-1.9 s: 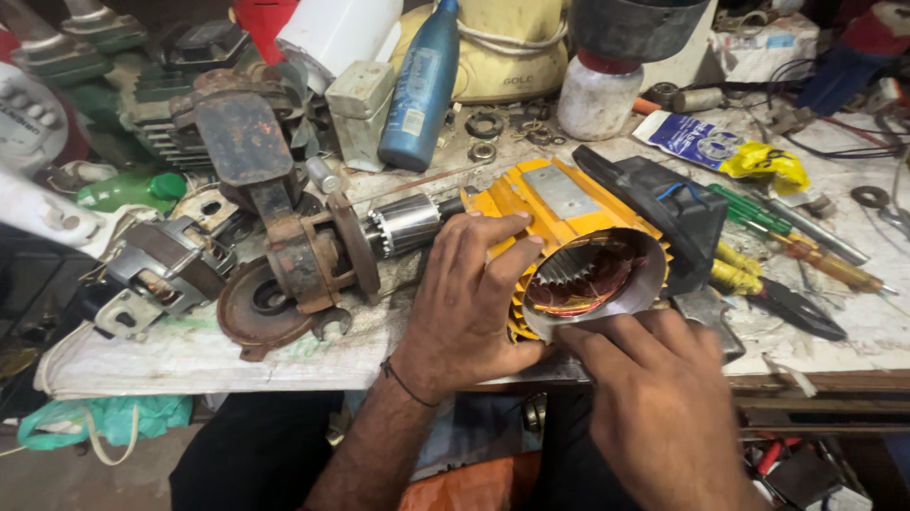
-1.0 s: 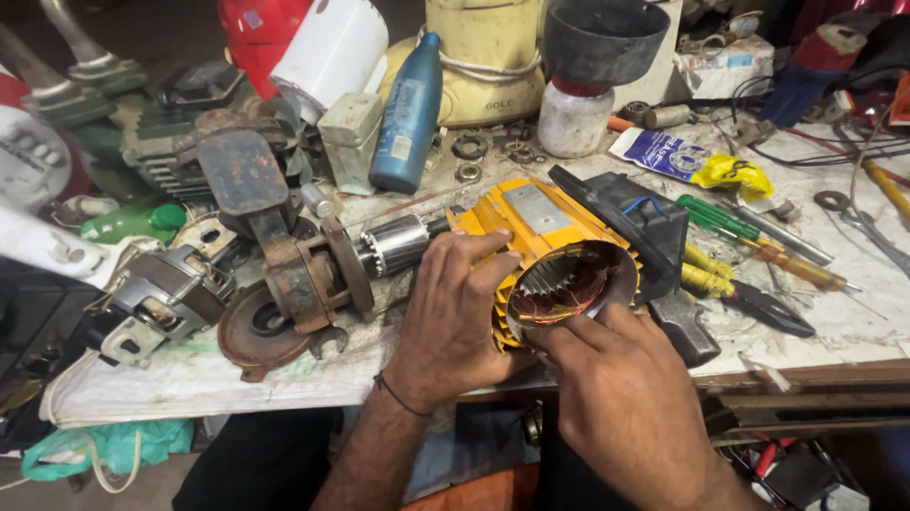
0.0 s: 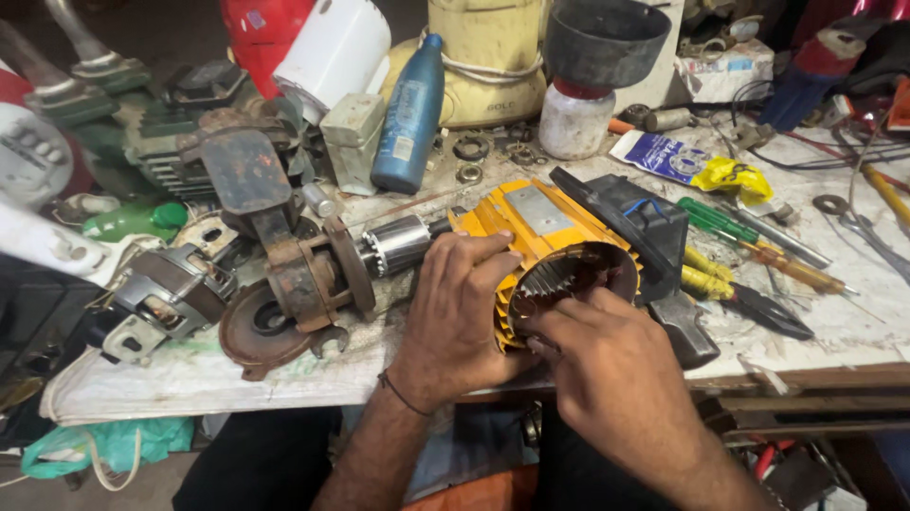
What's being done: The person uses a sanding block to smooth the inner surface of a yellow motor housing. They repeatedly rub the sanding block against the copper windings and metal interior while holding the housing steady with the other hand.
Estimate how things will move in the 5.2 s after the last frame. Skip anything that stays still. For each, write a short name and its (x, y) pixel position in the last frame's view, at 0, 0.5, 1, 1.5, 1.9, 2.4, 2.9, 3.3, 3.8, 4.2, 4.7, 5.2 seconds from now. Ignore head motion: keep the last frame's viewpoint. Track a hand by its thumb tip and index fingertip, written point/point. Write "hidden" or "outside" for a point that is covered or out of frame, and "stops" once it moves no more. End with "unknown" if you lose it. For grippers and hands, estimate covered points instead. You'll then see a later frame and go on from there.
reddish-brown sandpaper block: (540, 342) (546, 324) (552, 317) (546, 322) (534, 323) (534, 333) (541, 322) (639, 311) (677, 306) (687, 306) (779, 272) (785, 275)
left hand: (546, 345)/(510, 259) (536, 310)/(515, 246) (545, 329)/(511, 251) (548, 335)/(511, 257) (548, 334)/(512, 256) (546, 336)/(513, 257) (531, 317)/(515, 249) (542, 351)/(508, 257) (549, 361)/(511, 258) stops
right hand: (544, 359)/(527, 333) (540, 329)/(536, 309) (537, 315)/(535, 292) (533, 334)/(524, 312) (534, 336)/(528, 317) (554, 356)/(531, 323) (541, 329)/(537, 310) (628, 320)/(615, 292) (679, 306)/(660, 290) (706, 295)/(668, 281) (785, 263)/(736, 250) (822, 265)/(775, 253)

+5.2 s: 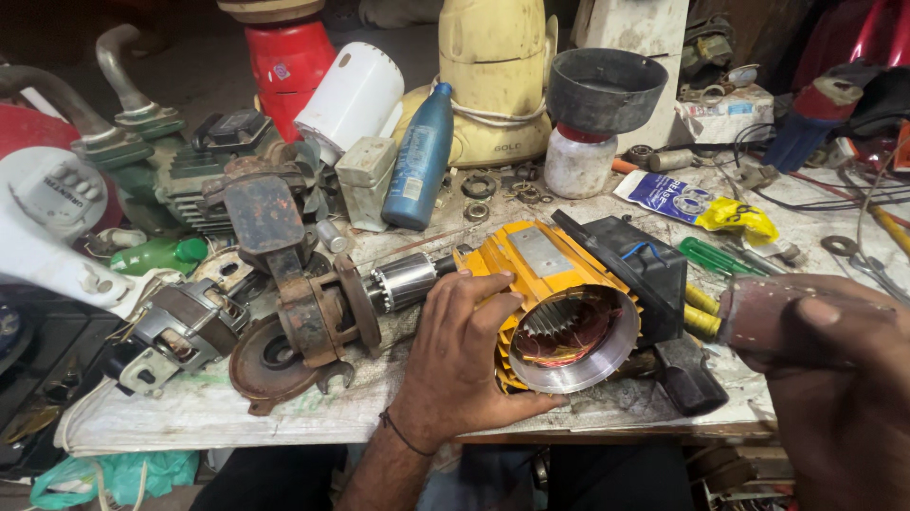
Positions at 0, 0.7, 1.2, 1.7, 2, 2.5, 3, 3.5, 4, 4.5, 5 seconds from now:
reddish-brown sandpaper block: (793, 318) (804, 314) (801, 314) (800, 315) (793, 319) (787, 320) (788, 322) (787, 321) (716, 331) (559, 381) (548, 377)
left hand: (554, 401)/(517, 296) (555, 399)/(518, 296) (557, 398)/(517, 296) (557, 399)/(517, 295) (557, 399)/(517, 296) (553, 397)/(517, 295) (555, 399)/(517, 295) (553, 400)/(515, 297) (555, 399)/(514, 296) (555, 387)/(512, 296) (545, 380)/(510, 296)
right hand: (830, 309)/(782, 296) (842, 310)/(803, 281) (839, 310)/(807, 304) (835, 308)/(793, 301) (826, 309)/(790, 308) (816, 314)/(774, 307) (812, 320)/(776, 312) (809, 320)/(770, 307) (700, 334)/(675, 316) (552, 403)/(553, 361) (534, 387)/(532, 348)

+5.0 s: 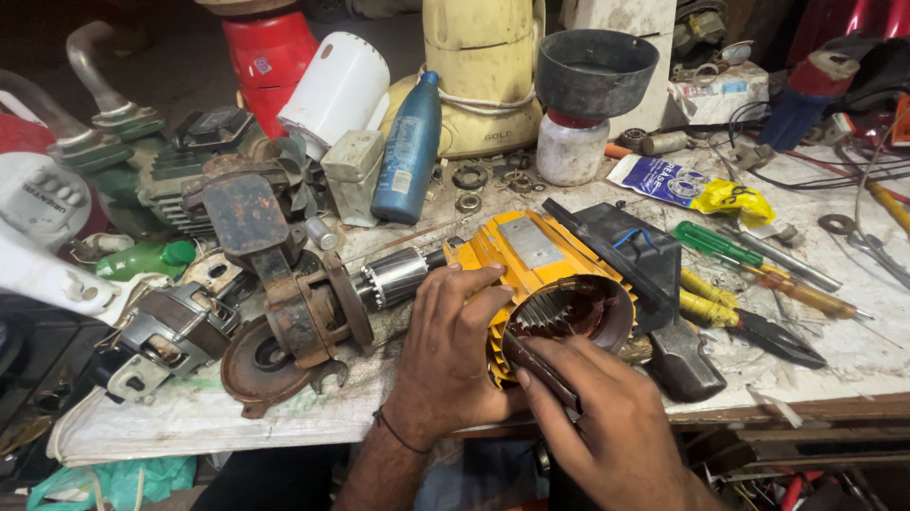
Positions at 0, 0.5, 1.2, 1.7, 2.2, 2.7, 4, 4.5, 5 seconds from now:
reddish-brown sandpaper block: (545, 369) (572, 356) (594, 343) stops
left hand: (542, 372)/(503, 288) (550, 385)/(505, 288) stops
right hand: (531, 380)/(527, 340) (559, 370)/(556, 338) (585, 362)/(573, 334) stops

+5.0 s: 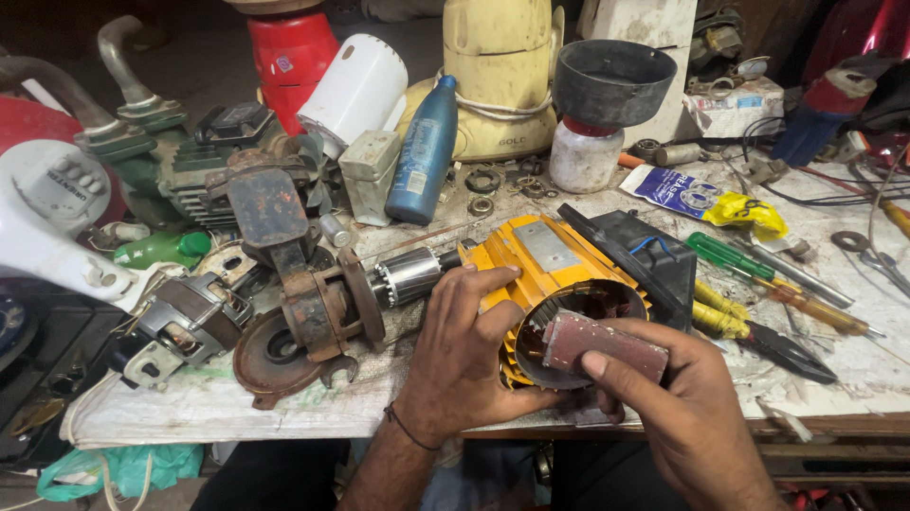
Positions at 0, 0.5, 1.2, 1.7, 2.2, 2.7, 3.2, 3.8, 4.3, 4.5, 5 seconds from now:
reddish-brown sandpaper block: (604, 349) (606, 349) (604, 350) (603, 351) (604, 352) (599, 351) (602, 348) (558, 372) (550, 384) (552, 386) (556, 377)
left hand: (564, 394)/(519, 303) (565, 391)/(516, 300) (560, 395)/(519, 305) (558, 393)/(521, 303) (559, 393)/(515, 300) (556, 397)/(523, 308) (568, 422)/(518, 300) (524, 314)/(515, 310) stops
right hand: (595, 367)/(583, 341) (595, 367)/(581, 342) (594, 368)/(579, 343) (594, 367)/(579, 342) (595, 368)/(581, 344) (589, 367)/(577, 339) (589, 365)/(577, 340) (541, 379)/(538, 329) (551, 411)/(546, 364) (555, 407)/(554, 351) (577, 414)/(565, 373)

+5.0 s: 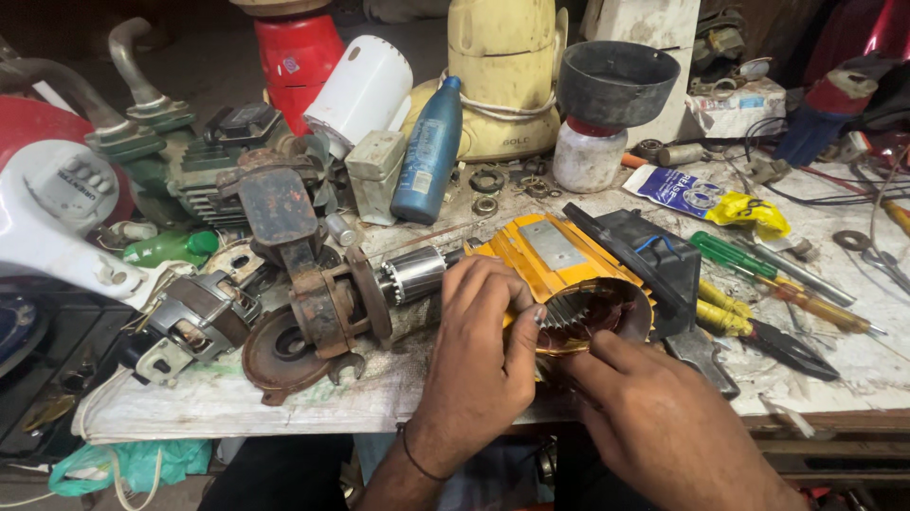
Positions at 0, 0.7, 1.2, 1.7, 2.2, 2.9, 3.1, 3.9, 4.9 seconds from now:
reddish-brown sandpaper block: (560, 375) (555, 384) (552, 375) (548, 374) (543, 365) (542, 357) (542, 359) (565, 369) (545, 340)
left hand: (535, 313)/(521, 307) (503, 287)/(499, 284) (440, 267)/(447, 246) (549, 377)/(506, 267) (562, 382)/(502, 277) (557, 376)/(505, 278) (557, 378)/(504, 280) (546, 378)/(516, 286) (557, 363)/(511, 288)
right hand: (581, 411)/(569, 371) (569, 409)/(563, 375) (590, 407)/(573, 371) (598, 420)/(561, 363) (579, 408)/(547, 358) (552, 379)/(544, 345) (552, 379)/(544, 348) (604, 399)/(555, 356) (547, 365)/(550, 331)

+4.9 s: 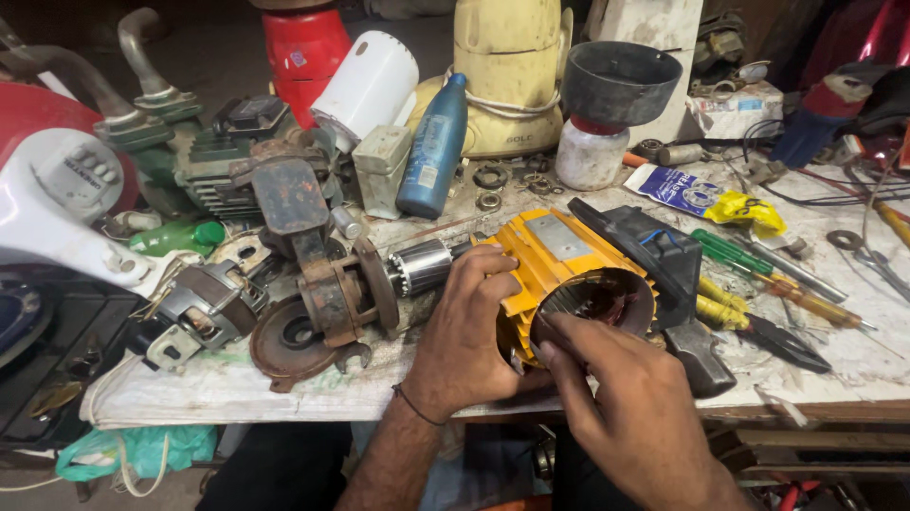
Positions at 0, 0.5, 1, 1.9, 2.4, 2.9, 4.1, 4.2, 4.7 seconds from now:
reddish-brown sandpaper block: (549, 331) (546, 328) (546, 336) (567, 325) (570, 328) (555, 356) (559, 332) (552, 339) (549, 340)
left hand: (559, 354)/(516, 279) (559, 358)/(516, 280) (552, 352)/(514, 280) (561, 373)/(516, 281) stops
right hand: (550, 355)/(554, 322) (553, 349)/(555, 316) (549, 357)/(549, 323) (567, 334)/(573, 299) (560, 334)/(567, 300) (559, 390)/(549, 341) (570, 363)/(564, 334) (561, 380)/(552, 350) (557, 393)/(543, 358)

